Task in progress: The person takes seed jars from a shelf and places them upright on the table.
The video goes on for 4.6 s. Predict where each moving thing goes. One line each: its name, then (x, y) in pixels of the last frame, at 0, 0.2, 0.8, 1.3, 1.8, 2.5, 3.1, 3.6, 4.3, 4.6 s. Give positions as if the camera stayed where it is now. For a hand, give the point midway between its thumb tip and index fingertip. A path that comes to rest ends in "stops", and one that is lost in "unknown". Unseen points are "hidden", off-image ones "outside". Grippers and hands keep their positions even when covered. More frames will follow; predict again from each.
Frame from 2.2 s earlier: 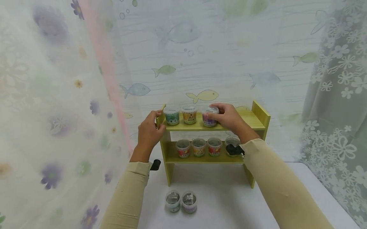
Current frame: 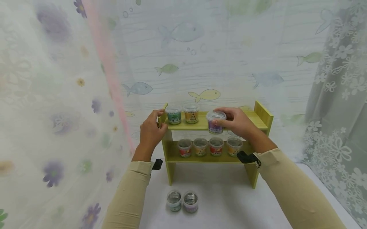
purple-labeled seed jar: (216, 122) (217, 123) (220, 134) (217, 151) (215, 166) (213, 176) (212, 185) (211, 194) (210, 199) (209, 200)
right hand: (211, 116) (213, 117) (215, 129) (213, 148) (210, 163) (209, 173) (208, 182) (207, 189) (205, 195) (204, 197)

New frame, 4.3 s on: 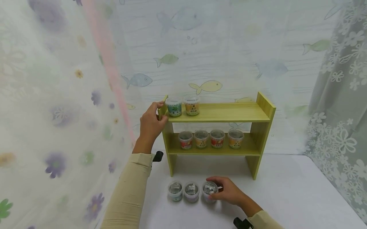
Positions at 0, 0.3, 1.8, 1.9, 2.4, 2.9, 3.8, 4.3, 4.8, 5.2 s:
right hand: (206, 187) (205, 189) (204, 178) (204, 175) (203, 158) (200, 148) (198, 115) (195, 103) (191, 100) (191, 100)

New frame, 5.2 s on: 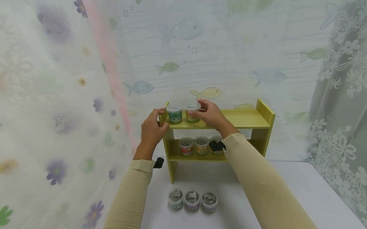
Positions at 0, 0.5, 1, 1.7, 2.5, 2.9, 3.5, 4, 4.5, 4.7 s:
orange-labeled seed jar: (193, 113) (194, 113) (195, 113) (196, 114) (203, 116) (207, 117) (213, 120) (217, 121) (221, 126) (223, 131)
right hand: (191, 106) (192, 106) (191, 106) (193, 107) (201, 112) (204, 113) (210, 116) (214, 118) (218, 122) (221, 128)

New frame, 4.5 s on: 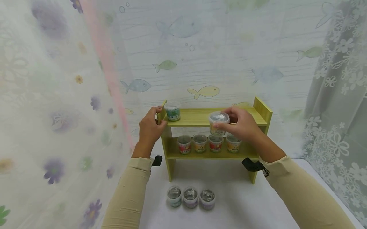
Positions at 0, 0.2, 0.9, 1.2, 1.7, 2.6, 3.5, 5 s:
orange-labeled seed jar: (218, 123) (220, 129) (224, 146) (225, 153) (228, 165) (227, 180) (227, 194) (224, 197)
right hand: (216, 120) (218, 126) (221, 145) (223, 152) (224, 163) (224, 178) (223, 192) (221, 195)

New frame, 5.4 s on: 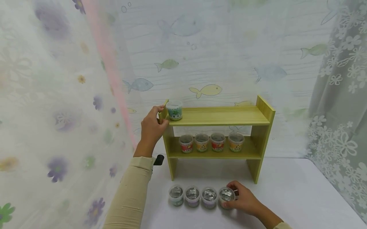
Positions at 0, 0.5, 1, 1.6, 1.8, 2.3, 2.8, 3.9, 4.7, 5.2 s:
right hand: (223, 195) (222, 191) (221, 185) (216, 176) (215, 173) (212, 166) (206, 158) (193, 138) (182, 115) (176, 107)

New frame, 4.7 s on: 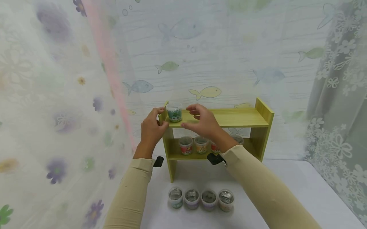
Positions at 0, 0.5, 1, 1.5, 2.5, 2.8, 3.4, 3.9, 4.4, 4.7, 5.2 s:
teal-labeled seed jar: (174, 113) (174, 113) (175, 112) (176, 112) (179, 113) (181, 114) (185, 114) (190, 116) (197, 117) (201, 118) (205, 119)
right hand: (182, 116) (175, 109) (174, 107) (175, 107) (175, 106) (177, 107) (181, 108) (186, 109) (193, 110) (197, 111) (201, 113)

